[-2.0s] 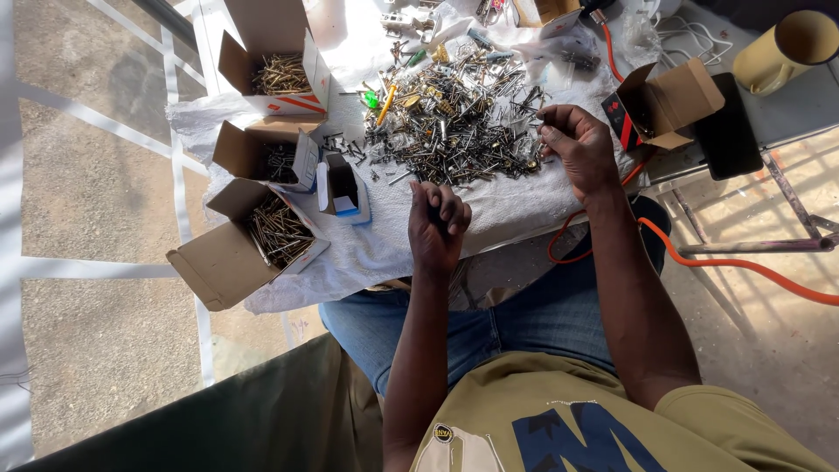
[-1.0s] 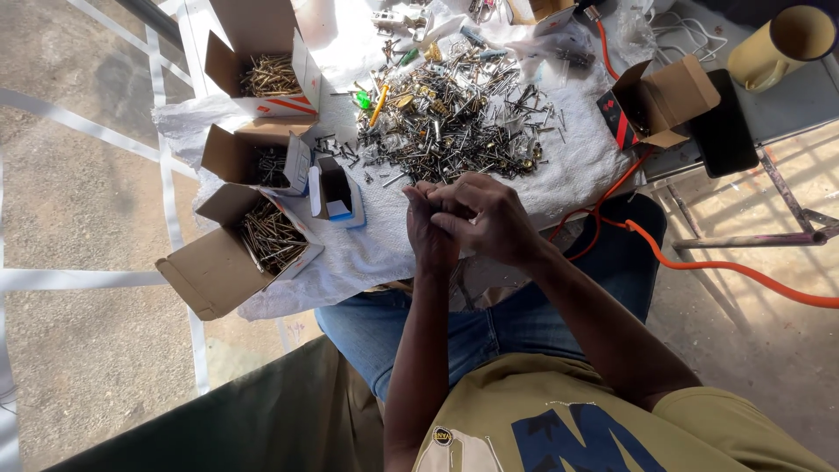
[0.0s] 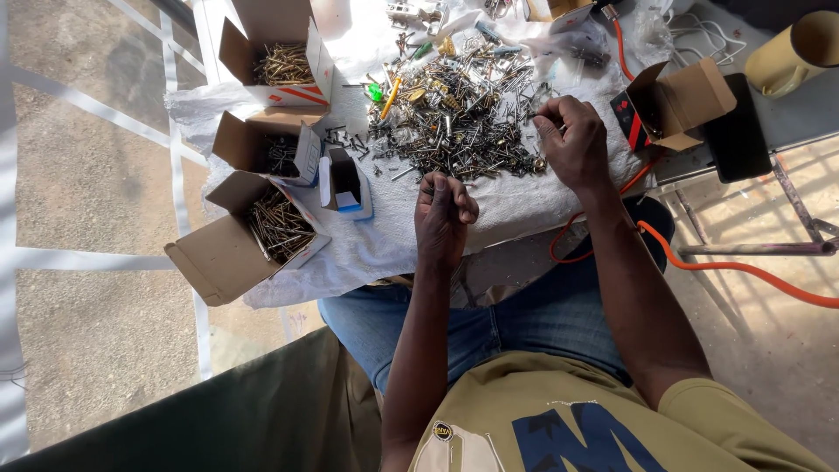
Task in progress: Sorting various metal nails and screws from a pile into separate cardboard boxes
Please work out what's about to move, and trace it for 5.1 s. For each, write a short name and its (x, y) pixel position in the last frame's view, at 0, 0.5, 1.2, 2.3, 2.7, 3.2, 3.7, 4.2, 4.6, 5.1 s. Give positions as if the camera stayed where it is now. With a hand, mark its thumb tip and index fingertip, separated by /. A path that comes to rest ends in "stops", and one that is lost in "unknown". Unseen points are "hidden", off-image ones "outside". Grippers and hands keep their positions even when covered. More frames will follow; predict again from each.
bunch of small dark screws: (447, 201) (452, 191) (449, 195) (433, 215) (433, 213) (434, 213) (444, 205) (442, 204) (436, 215) (432, 223)
left hand: (440, 180)/(445, 183) (438, 177)/(451, 169) (434, 177)/(454, 161) (423, 184)/(432, 201) (424, 183)/(433, 202) (421, 185)/(431, 200) (429, 183)/(442, 185) (423, 182)/(439, 185) (414, 184)/(432, 197) (422, 193)/(430, 214)
right hand: (535, 119)/(540, 116) (513, 138)/(514, 129) (442, 179)/(443, 179) (472, 108)/(476, 88) (444, 88)/(440, 68) (473, 152)/(465, 138) (515, 143)/(512, 133) (499, 151)/(501, 142) (477, 152)/(478, 142) (484, 118)/(485, 104)

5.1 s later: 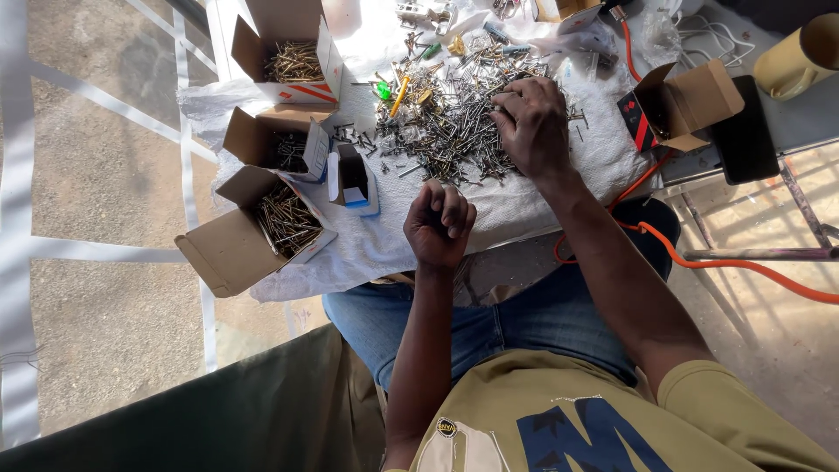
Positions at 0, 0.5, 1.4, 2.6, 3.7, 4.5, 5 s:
bunch of small dark screws: (438, 218) (437, 220) (439, 217) (441, 216) (442, 214) (446, 197) (454, 194)
left hand: (429, 188)/(437, 209) (423, 191)/(433, 210) (426, 188)/(435, 208) (433, 185)/(441, 207) (431, 181)/(441, 201) (438, 175)/(447, 168) (447, 176)/(461, 171)
right hand: (491, 115)/(493, 101) (451, 159)/(449, 147) (508, 130)/(509, 113) (478, 129)/(482, 93) (500, 115)/(491, 106) (492, 129)/(493, 116) (453, 192)/(466, 185)

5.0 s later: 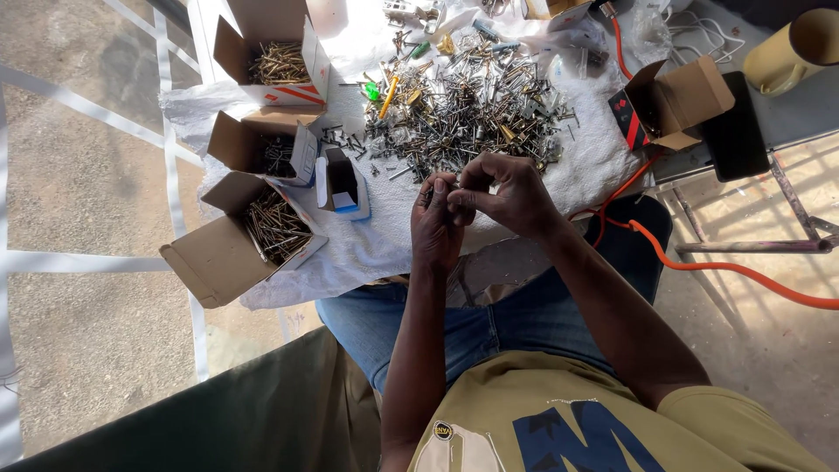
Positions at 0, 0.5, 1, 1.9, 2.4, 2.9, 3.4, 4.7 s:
bunch of small dark screws: (447, 199) (445, 206) (441, 195) (429, 197) (430, 197) (423, 167) (260, 134) hidden
left hand: (439, 181)/(453, 176) (429, 180)/(444, 185) (416, 179)/(435, 188) (408, 184)/(432, 190) (400, 186)/(438, 171) (399, 185)/(438, 156) (398, 188)/(431, 149) (469, 69)/(438, 52)
right hand: (445, 198)/(458, 192) (501, 157)/(516, 144) (459, 185)/(466, 181) (428, 205)/(443, 197) (429, 207)/(447, 203) (422, 175)/(434, 172) (252, 140)/(270, 125) (521, 104)/(531, 85)

